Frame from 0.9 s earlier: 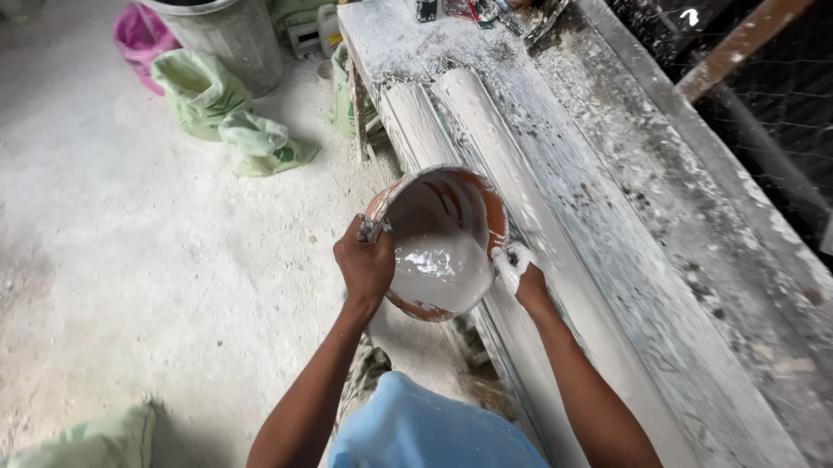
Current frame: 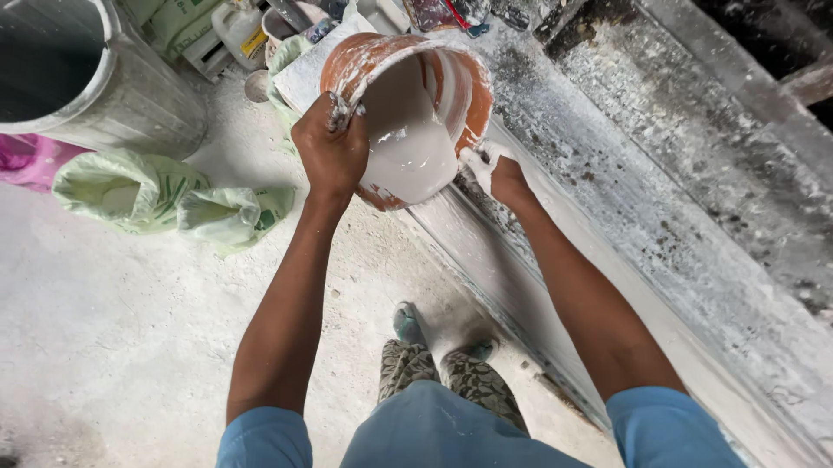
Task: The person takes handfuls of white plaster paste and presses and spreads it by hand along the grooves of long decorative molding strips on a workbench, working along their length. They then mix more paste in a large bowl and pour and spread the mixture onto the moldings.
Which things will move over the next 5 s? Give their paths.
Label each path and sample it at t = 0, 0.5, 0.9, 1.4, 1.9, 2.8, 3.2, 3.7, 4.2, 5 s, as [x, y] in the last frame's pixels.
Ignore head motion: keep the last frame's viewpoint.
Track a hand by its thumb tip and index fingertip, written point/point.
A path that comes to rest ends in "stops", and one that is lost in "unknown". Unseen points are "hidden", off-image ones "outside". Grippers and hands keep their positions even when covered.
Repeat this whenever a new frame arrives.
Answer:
orange plaster-spattered bucket: [406, 120] [402, 114] [409, 115] [445, 134] [590, 290] outside outside outside outside outside
left hand: [354, 108]/[348, 114] [356, 117]/[347, 124] [365, 128]/[358, 132] [413, 179]/[408, 182] [589, 368]/[586, 384] outside outside outside outside outside
right hand: [464, 153]/[466, 163] [456, 149]/[455, 156] [458, 156]/[460, 161] [487, 180]/[488, 174] [606, 308]/[601, 304] outside outside outside outside outside

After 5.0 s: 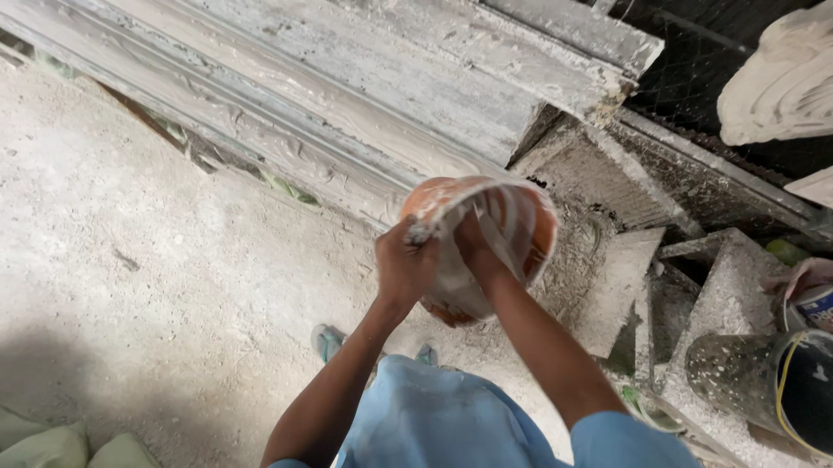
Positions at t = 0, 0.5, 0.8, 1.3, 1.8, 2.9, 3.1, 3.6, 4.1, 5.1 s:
orange plaster-spattered bucket: [476, 244] [483, 248] [523, 218] [489, 219] [349, 172] [13, 113] outside outside outside outside
left hand: [431, 236]/[428, 226] [450, 242]/[446, 235] [522, 246]/[515, 243] [448, 227]/[445, 229] [302, 204]/[301, 220] outside outside outside outside outside
right hand: [430, 213]/[428, 202] [467, 215]/[469, 208] [474, 248]/[468, 249] [451, 233]/[448, 235] [496, 230]/[493, 239] [231, 72]/[234, 94] [178, 47]/[182, 66] [66, 15]/[74, 22] outside outside

